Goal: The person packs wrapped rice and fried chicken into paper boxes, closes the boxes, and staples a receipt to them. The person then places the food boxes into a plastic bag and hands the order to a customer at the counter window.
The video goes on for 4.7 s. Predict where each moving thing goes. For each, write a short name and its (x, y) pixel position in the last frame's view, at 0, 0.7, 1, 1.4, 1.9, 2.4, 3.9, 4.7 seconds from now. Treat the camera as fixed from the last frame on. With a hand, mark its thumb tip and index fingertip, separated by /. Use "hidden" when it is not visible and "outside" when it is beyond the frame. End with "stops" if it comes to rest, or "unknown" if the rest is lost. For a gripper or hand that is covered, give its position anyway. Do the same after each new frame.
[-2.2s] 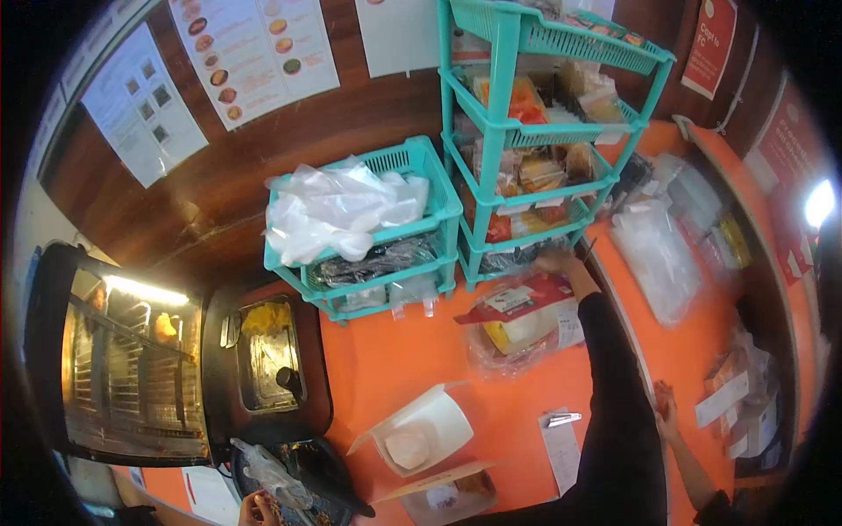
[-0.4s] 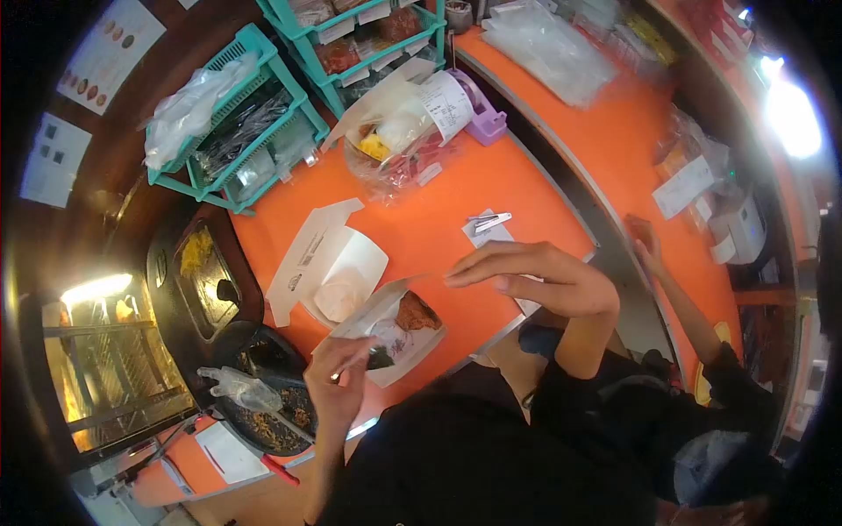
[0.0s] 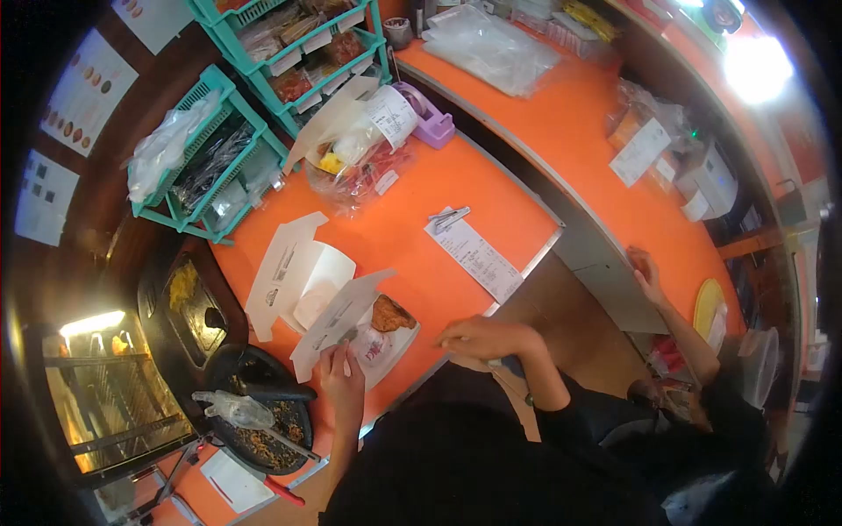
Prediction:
white paper box of fried chicken and rice: (374, 334) (373, 334) (374, 333) (374, 331) (371, 332) (366, 330) (347, 344) (341, 357)
left hand: (348, 355)/(346, 342) (362, 350)/(356, 330) (381, 359)/(356, 327) (385, 357)/(359, 325) (383, 357)/(357, 324) (384, 364)/(356, 328) (362, 364)/(339, 342) (392, 407)/(384, 398)
right hand: (446, 343)/(438, 343) (412, 355)/(407, 351) (413, 351)/(407, 345) (414, 348)/(407, 343) (411, 343)/(408, 341) (409, 332)/(413, 335) (310, 14)/(311, 7) (361, 301)/(350, 290)

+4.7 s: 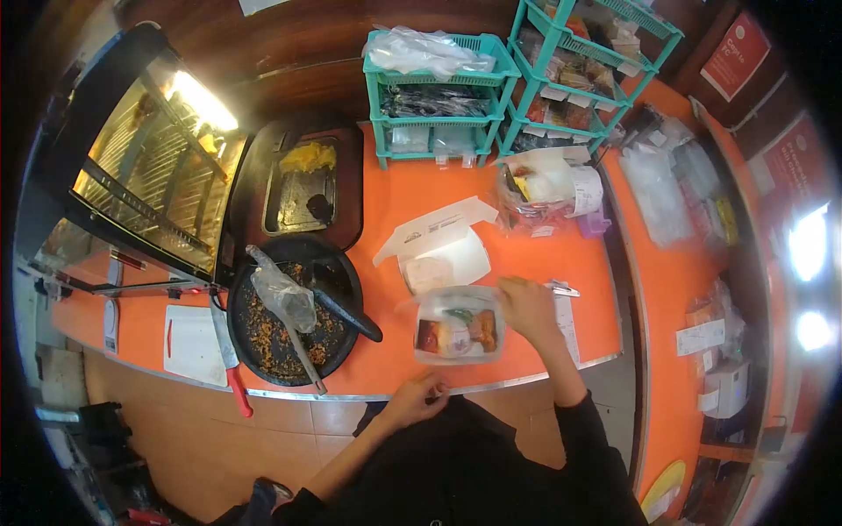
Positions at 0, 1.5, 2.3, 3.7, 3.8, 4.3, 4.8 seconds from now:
white paper box of fried chicken and rice: (458, 326) (490, 336) (493, 333) (496, 338) (492, 341) (496, 338) (497, 334)
left hand: (444, 394)/(443, 383) (446, 347)/(442, 343) (457, 354)/(453, 351) (458, 309)/(462, 307) (472, 314)/(470, 309) (531, 351)/(525, 344) (515, 341)/(500, 309)
right hand: (502, 299)/(500, 285) (521, 344)/(530, 326) (530, 350)/(535, 326) (519, 293)/(514, 303) (521, 289)/(522, 299) (597, 217)/(593, 219) (602, 229)/(604, 230)

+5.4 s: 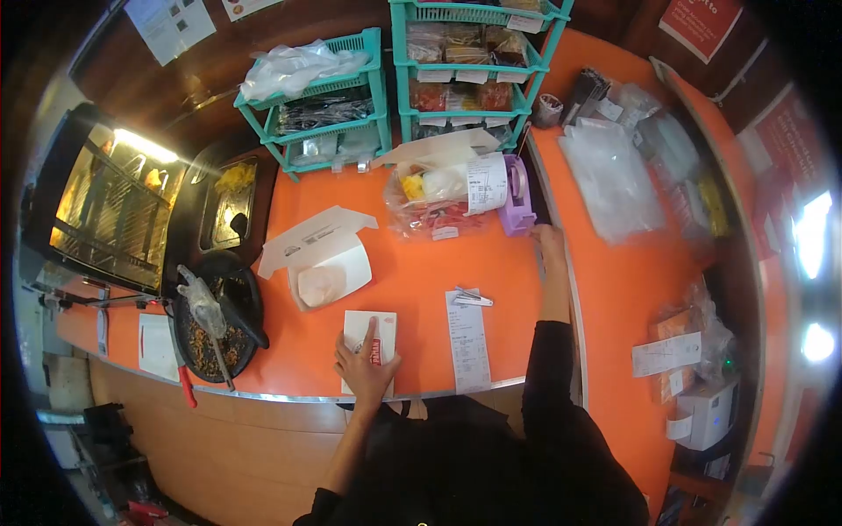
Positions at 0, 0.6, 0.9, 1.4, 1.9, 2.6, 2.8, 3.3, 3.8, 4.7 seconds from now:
white paper box of fried chicken and rice: (370, 350) (368, 350) (385, 341) (388, 329) (382, 322) (380, 322) (378, 324) (369, 331) (368, 336) (371, 338)
clear plastic bag: hidden hidden hidden hidden (615, 174) (646, 141) (658, 139) (637, 192) (628, 228) (448, 281)
left hand: (396, 357)/(374, 322) (396, 356)/(372, 321) (410, 347)/(384, 311) (404, 359)/(406, 318) (403, 349)/(398, 314) (401, 350)/(399, 312) (402, 349)/(398, 312) (397, 353)/(395, 312) (398, 355)/(395, 316) (402, 242)/(429, 230)
right hand: (535, 227)/(528, 230) (522, 237)/(524, 240) (403, 333)/(419, 331) (579, 216)/(577, 213) (622, 187)/(626, 177) (686, 126)/(687, 129) (705, 123)/(709, 126) (662, 192)/(667, 182) (686, 196)/(688, 203) (568, 211)/(565, 194)

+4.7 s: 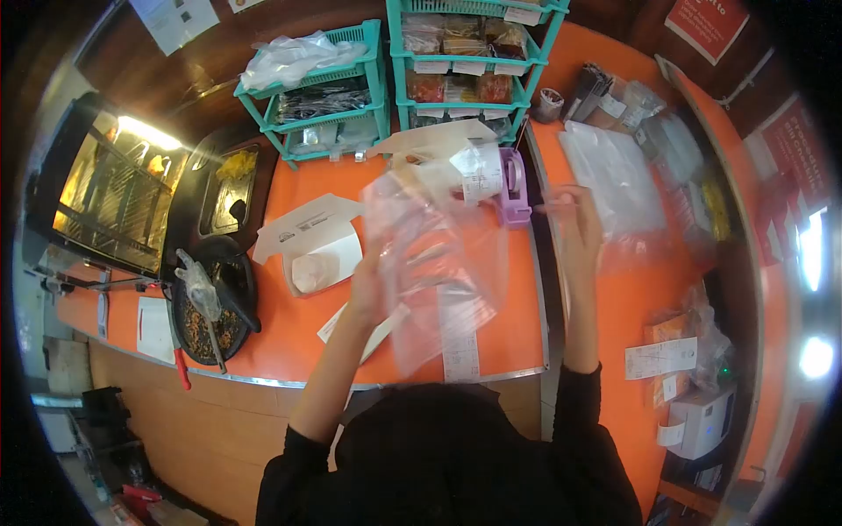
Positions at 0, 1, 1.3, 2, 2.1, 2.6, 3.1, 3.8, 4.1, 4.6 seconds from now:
clear plastic bag: (432, 270) (320, 363) (314, 368) (301, 335) (302, 332) (274, 359) (262, 308) (271, 349) (264, 373) (287, 336)
left hand: (385, 229)/(415, 218) (257, 329)/(289, 318) (241, 363)/(257, 350) (246, 363)/(236, 362) (253, 350)/(242, 338) (260, 372)/(261, 346) (224, 365)/(214, 348) (216, 368)/(216, 353) (242, 372)/(217, 347) (254, 365)/(245, 340)
right hand: (557, 203)/(556, 186) (377, 304)/(357, 340) (384, 388)/(373, 386) (375, 323)/(382, 320) (358, 306)/(363, 301) (297, 359)/(299, 355) (308, 334)/(318, 346) (347, 300)/(343, 273) (279, 377)/(263, 362) (317, 347)/(302, 313)

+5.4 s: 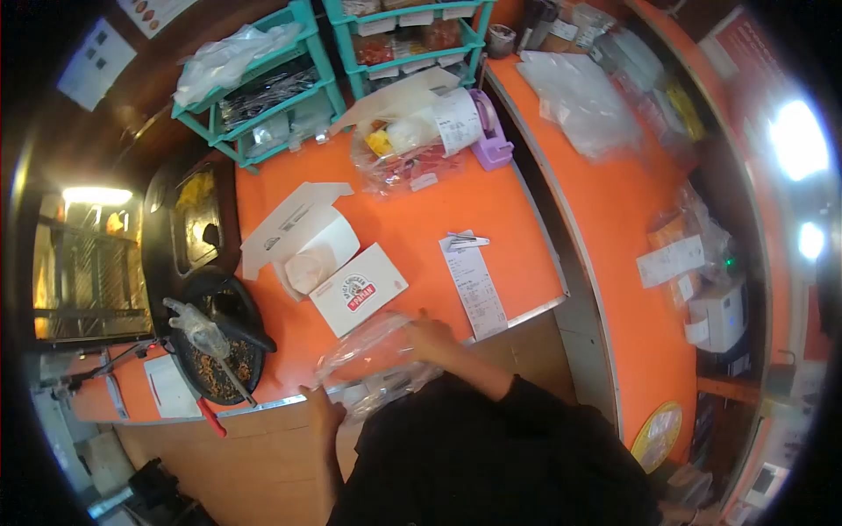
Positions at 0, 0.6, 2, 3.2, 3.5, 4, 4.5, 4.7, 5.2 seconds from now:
clear plastic bag: (374, 364) (397, 361) (392, 342) (387, 343) (388, 343) (388, 338) (394, 339) (396, 348) (397, 371)
thin disposable plastic glove: hidden hidden (207, 61) (198, 10) (209, 33) outside (220, 215) (379, 362) (397, 384)
left hand: (335, 404)/(319, 375) (360, 393)/(348, 370) (360, 374)/(343, 346) (350, 354)/(343, 343) (341, 352)/(347, 344) (332, 348)/(349, 341) (360, 378)/(343, 347) (361, 391)/(343, 351) (361, 417)/(345, 387)
right hand: (405, 355)/(403, 337) (375, 326)/(347, 271) (204, 48)/(214, 34) outside (227, 14)/(223, 11) outside (226, 218)/(223, 210) (381, 355)/(367, 352) (365, 328)/(313, 300)

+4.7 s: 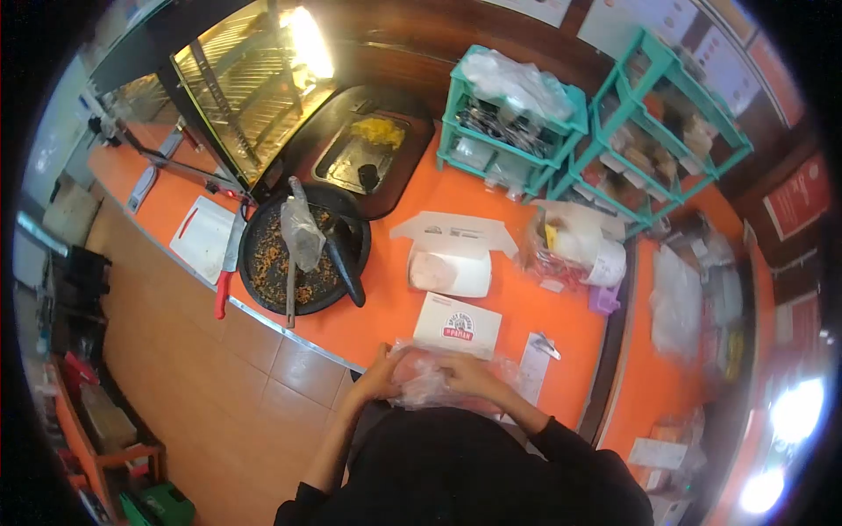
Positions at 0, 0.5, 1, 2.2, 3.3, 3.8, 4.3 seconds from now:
white paper box of fried chicken and rice: (457, 327) (452, 328) (442, 346) (457, 367) (451, 371) stops
clear plastic bag: (450, 381) (433, 398) (432, 404) (464, 362) (471, 361) stops
thin disposable plastic glove: (437, 381) (428, 408) (426, 410) hidden hidden hidden hidden
left hand: (397, 392)/(413, 352) (376, 410)/(387, 378) (380, 407)/(393, 374) (419, 388)/(431, 335) (398, 255)/(403, 260) (396, 252)/(404, 257) (428, 274)/(419, 265)
right hand: (445, 378)/(434, 368) (449, 350)/(439, 300) (431, 373)/(425, 319) (453, 391)/(442, 356) (603, 227)/(611, 221) (598, 221)/(592, 218) (619, 227)/(609, 222)

